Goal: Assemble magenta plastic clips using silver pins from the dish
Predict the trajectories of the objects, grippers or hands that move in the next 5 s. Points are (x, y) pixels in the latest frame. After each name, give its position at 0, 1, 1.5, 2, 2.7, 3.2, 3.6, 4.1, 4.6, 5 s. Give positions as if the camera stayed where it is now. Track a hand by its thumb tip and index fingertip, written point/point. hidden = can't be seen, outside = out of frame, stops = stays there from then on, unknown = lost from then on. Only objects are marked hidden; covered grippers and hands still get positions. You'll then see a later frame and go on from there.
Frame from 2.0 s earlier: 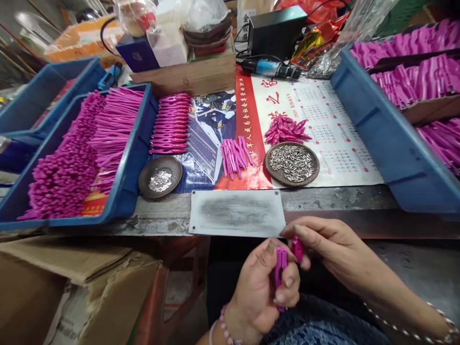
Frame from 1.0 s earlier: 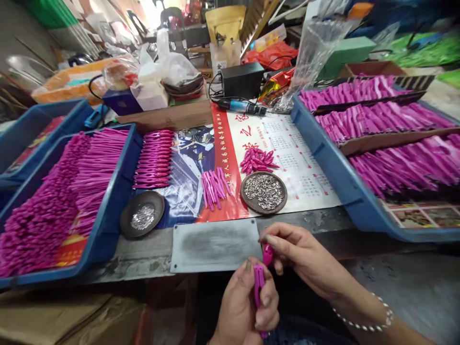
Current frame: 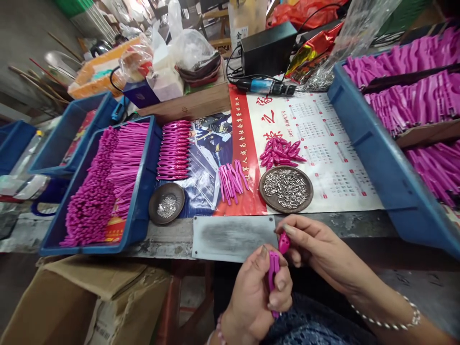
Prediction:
magenta plastic clip legs (pair): (273, 280) (268, 272) (263, 272) (265, 279) (275, 273) (287, 242) (289, 228) (289, 239) (269, 263) (267, 263)
magenta pointed plastic clip head: (284, 242) (278, 236) (273, 233) (279, 242) (277, 240) (290, 208) (292, 195) (294, 201) (277, 225) (275, 225)
left hand: (266, 247)/(281, 263) (263, 243)/(274, 254) (257, 242)/(270, 255) (259, 246)/(273, 258) (270, 238)/(281, 250) (284, 210)/(296, 223) (285, 198)/(297, 212) (286, 206)/(297, 220) (259, 234)/(278, 250) (259, 233)/(274, 246)
right hand: (283, 228)/(280, 234) (277, 220)/(276, 230) (278, 225)/(270, 222) (273, 222)/(285, 237) (273, 225)/(276, 232) (289, 190)/(289, 206) (291, 178)/(289, 194) (295, 183)/(290, 199) (276, 204)/(272, 217) (275, 207)/(275, 220)

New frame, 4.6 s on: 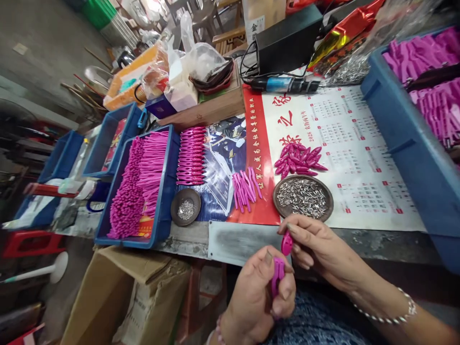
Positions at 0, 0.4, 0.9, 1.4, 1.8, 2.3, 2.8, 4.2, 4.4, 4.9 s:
magenta plastic clip legs (pair): (277, 281) (275, 280) (281, 282) (283, 282) (284, 279) (281, 275) (279, 272) (250, 275) (252, 267) (259, 265)
magenta pointed plastic clip head: (287, 244) (286, 243) (291, 245) (298, 248) (299, 248) (294, 243) (292, 241) (251, 239) (253, 231) (262, 227)
left hand: (269, 251)/(287, 270) (269, 250)/(284, 264) (275, 250)/(291, 266) (278, 247)/(292, 263) (280, 247)/(294, 262) (278, 243)/(290, 256) (276, 242)/(288, 255) (247, 244)/(260, 256) (248, 236)/(263, 248) (257, 234)/(269, 245)
right hand: (287, 225)/(284, 235) (286, 227)/(286, 236) (290, 228)/(288, 236) (293, 228)/(303, 244) (290, 226)/(301, 237) (289, 225)/(295, 235) (290, 225)/(290, 231) (245, 223)/(251, 233) (249, 214)/(254, 225) (259, 210)/(264, 222)

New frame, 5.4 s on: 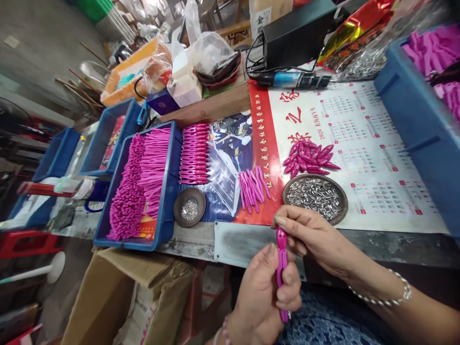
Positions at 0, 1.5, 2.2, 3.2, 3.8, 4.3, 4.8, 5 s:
magenta plastic clip legs (pair): (282, 281) (292, 322) (301, 292) (295, 272) (292, 280) (291, 283) (291, 291) (290, 293)
magenta pointed plastic clip head: (281, 239) (294, 285) (299, 255) (291, 235) (287, 243) (286, 247) (287, 253) (287, 255)
left hand: (276, 245)/(288, 258) (289, 274)/(302, 288) (299, 254)/(304, 259) (288, 232)/(293, 248) (285, 237)/(290, 255) (283, 238)/(290, 254) (285, 250)/(291, 265) (285, 252)/(292, 267)
right hand: (274, 219)/(280, 233) (288, 261)/(295, 275) (290, 232)/(298, 244) (281, 213)/(292, 227) (277, 222)/(288, 235) (275, 226)/(284, 237) (278, 233)/(285, 242) (278, 235)/(284, 243)

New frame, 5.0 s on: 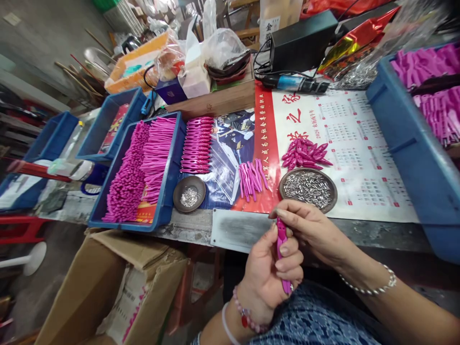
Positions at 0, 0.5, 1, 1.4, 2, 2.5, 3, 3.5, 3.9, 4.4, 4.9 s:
magenta plastic clip legs (pair): (282, 262) (280, 265) (281, 268) (283, 252) hidden hidden hidden hidden (265, 243) (257, 266) (265, 265)
magenta pointed plastic clip head: (282, 229) (279, 232) (282, 238) (292, 243) (283, 238) (282, 234) (280, 234) (274, 230) (274, 233) (262, 234) (268, 232)
small silver pin: hidden hidden hidden hidden hidden hidden hidden hidden hidden (296, 190) (287, 214)
left hand: (280, 228)/(286, 240) (277, 230)/(282, 248) (279, 235)/(287, 246) (292, 253)/(296, 245) (280, 247)/(282, 253) (279, 243)/(280, 249) (275, 244)/(274, 249) (272, 239)/(270, 245) (274, 240)/(273, 243) (259, 236)/(269, 247) (265, 234)/(274, 242)
right hand: (275, 211)/(279, 221) (275, 216)/(278, 225) (278, 220)/(279, 228) (295, 239)/(291, 236) (286, 232)/(285, 237) (315, 201)/(312, 195) (304, 197)/(304, 190) (299, 193)/(307, 196) (296, 189)/(301, 193) (296, 190)/(306, 193) (294, 218)/(290, 217)

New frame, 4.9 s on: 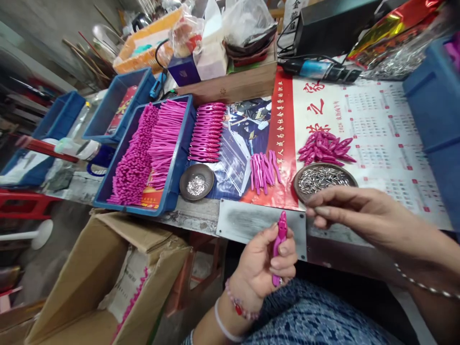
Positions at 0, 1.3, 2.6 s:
magenta plastic clip legs (pair): (277, 259) (278, 259) (286, 253)
magenta pointed plastic clip head: (282, 225) (284, 226) (292, 221)
small silver pin: (308, 208) (292, 234) hidden
left hand: (279, 227)/(289, 236) (281, 228)/(283, 235) (288, 224)/(294, 233)
right hand: (317, 212)/(310, 211) (294, 231)/(303, 237) (290, 229)/(284, 223)

